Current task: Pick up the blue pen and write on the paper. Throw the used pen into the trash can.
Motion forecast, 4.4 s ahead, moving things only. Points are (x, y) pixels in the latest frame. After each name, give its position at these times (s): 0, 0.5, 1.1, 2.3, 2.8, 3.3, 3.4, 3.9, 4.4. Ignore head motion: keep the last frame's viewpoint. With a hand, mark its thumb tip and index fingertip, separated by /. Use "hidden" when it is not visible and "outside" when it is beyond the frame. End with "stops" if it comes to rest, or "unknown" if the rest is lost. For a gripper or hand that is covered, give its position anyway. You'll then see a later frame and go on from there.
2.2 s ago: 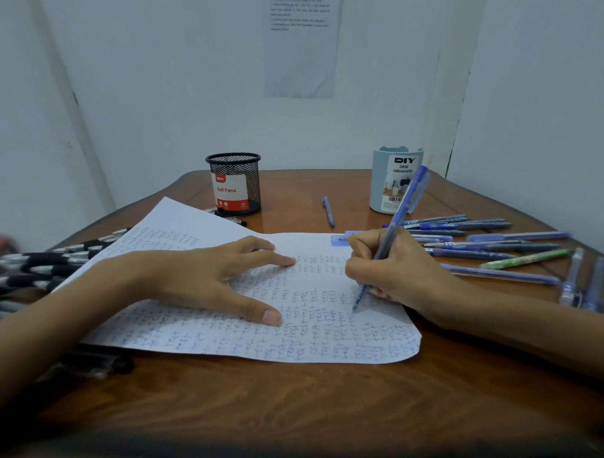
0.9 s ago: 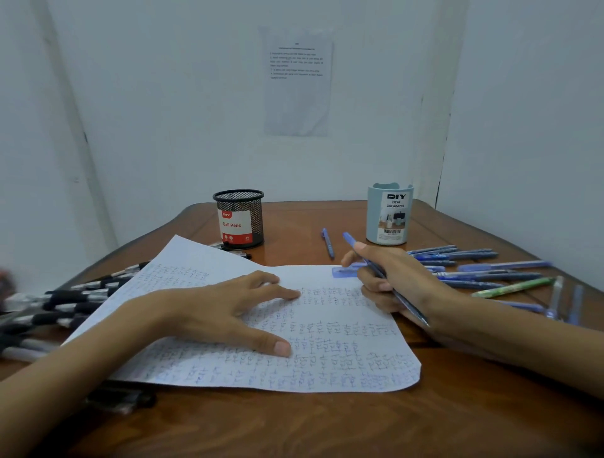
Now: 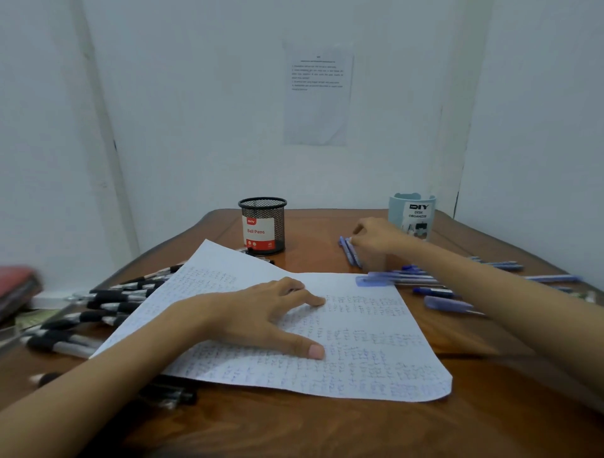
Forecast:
translucent blue pen cap: (371, 282) (384, 277) (344, 309) hidden hidden hidden hidden hidden hidden
right hand: (348, 237)/(356, 244) (385, 275)/(383, 267) (377, 266)/(369, 250) unknown

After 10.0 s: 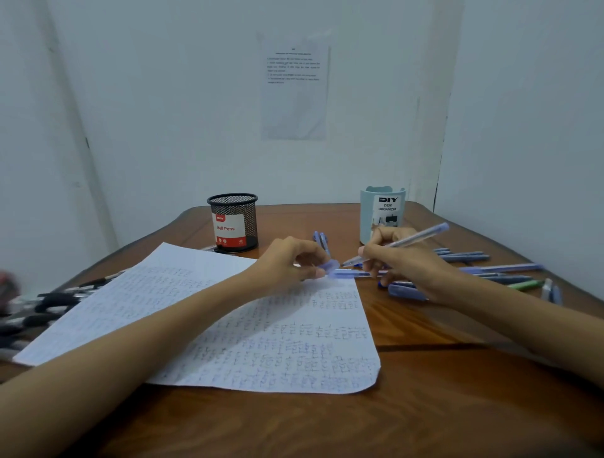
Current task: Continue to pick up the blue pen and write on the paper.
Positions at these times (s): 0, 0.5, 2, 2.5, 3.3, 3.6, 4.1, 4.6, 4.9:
translucent grey-blue stick pen: (396, 245) (392, 248) (339, 244) (335, 246) stops
translucent blue pen cap: (327, 267) (334, 268) hidden (330, 237) stops
light blue stick pen: (370, 273) (370, 273) (370, 273) (370, 273) (360, 255) (380, 270) (525, 266) (393, 215) (354, 267)
translucent blue pen cap: (343, 274) (343, 274) (343, 274) (343, 274) (325, 251) (327, 276) (337, 270) stops
left hand: (327, 271)/(331, 264) (331, 272)/(336, 265) (300, 292)/(302, 272) (300, 291)/(304, 270) (293, 290)/(296, 245) (292, 290)/(295, 247) (291, 290)/(299, 268) (300, 299)/(306, 274) (299, 302)/(306, 274)
right hand: (354, 250)/(366, 254) (349, 252)/(357, 258) (333, 237)/(329, 236) (333, 255)/(335, 254) (330, 249)/(323, 238) (324, 272)/(321, 253) (393, 255)/(376, 244) (368, 233)/(355, 231) (332, 304)/(331, 301)

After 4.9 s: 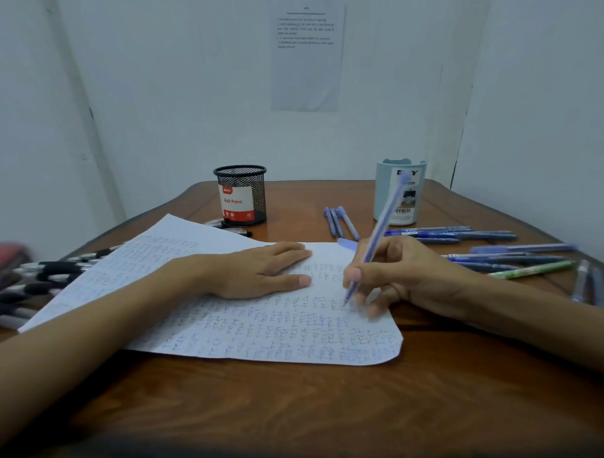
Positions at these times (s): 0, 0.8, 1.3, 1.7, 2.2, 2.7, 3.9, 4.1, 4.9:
light blue stick pen: (377, 236) (394, 252) (395, 251) (395, 249) (396, 247) (429, 216) (422, 220) (416, 223) (394, 217)
translucent blue pen cap: (348, 245) (348, 245) (348, 245) (348, 245) (348, 245) (348, 245) (355, 237) (368, 237) (351, 230)
white paper with handwriting: (225, 297) (225, 297) (225, 297) (225, 297) (225, 297) (225, 297) (218, 284) (222, 288) (249, 300)
left hand: (311, 277)/(317, 249) (310, 279)/(319, 250) (311, 279)/(318, 250) (311, 279)/(319, 250) (311, 278)/(319, 250) (314, 278)/(317, 252) (352, 238)/(357, 238) (362, 236)/(367, 239) (332, 245)/(344, 213)
right hand: (348, 279)/(345, 276) (335, 278)/(369, 294) (332, 276)/(369, 292) (335, 273)/(370, 289) (336, 270)/(369, 286) (366, 215)/(379, 242) (381, 223)/(393, 220) (369, 228)/(385, 224) (365, 226)/(371, 224)

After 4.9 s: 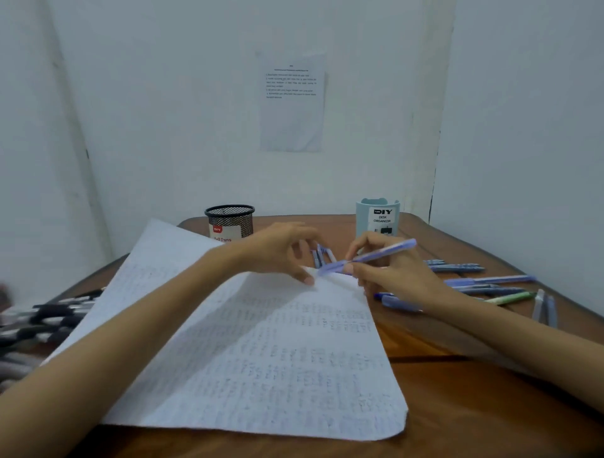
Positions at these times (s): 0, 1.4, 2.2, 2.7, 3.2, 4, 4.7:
light blue stick pen: (368, 256) (342, 260) stops
translucent blue pen cap: (330, 268) (335, 250) stops
blue retractable pen with shiny clip: hidden (375, 239) (391, 264) (372, 290) (367, 291) (369, 289) (371, 286)
white paper with handwriting: (236, 338) (224, 333) stops
left hand: (315, 281)/(325, 251) (313, 323)/(330, 292) (310, 337)/(321, 291) (307, 341)/(316, 291) (305, 340)/(319, 292) (308, 342)/(319, 293) (303, 339)/(320, 293)
right hand: (344, 264)/(349, 262) (369, 243)/(360, 228) (363, 239)/(381, 247) (321, 304)/(352, 324) (313, 307)/(353, 322) (328, 307)/(354, 320) (332, 303)/(355, 317)

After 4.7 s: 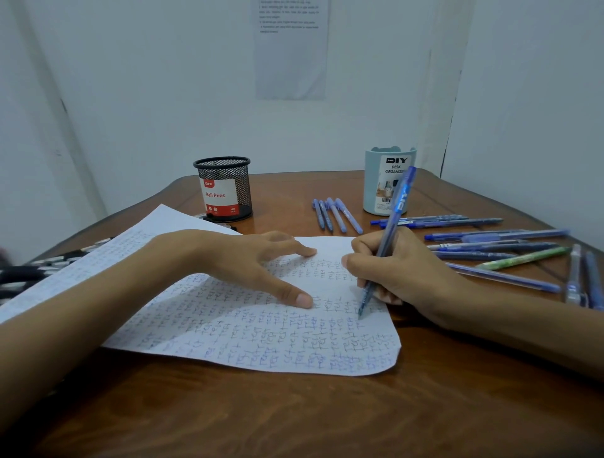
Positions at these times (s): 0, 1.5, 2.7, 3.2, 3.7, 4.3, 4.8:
blue retractable pen with shiny clip: (387, 241) (387, 213) (342, 215) stops
dark blue retractable pen: (422, 224) (422, 224) (422, 224) (417, 220) (426, 218) (373, 200) (372, 187)
white paper with handwriting: (215, 297) (215, 297) (215, 297) (219, 287) (201, 280) (204, 285) (204, 285)
left hand: (308, 300)/(325, 251) (308, 293)/(319, 247) (312, 285)/(318, 246) (320, 266)/(322, 240) (310, 266)/(320, 241) (304, 266)/(314, 244) (303, 266)/(313, 244)
right hand: (339, 261)/(367, 276) (362, 192)/(356, 208) (407, 217)/(402, 217) (401, 228)/(395, 223) (412, 225)/(409, 215) (370, 210)/(351, 187) (370, 201)/(343, 183)

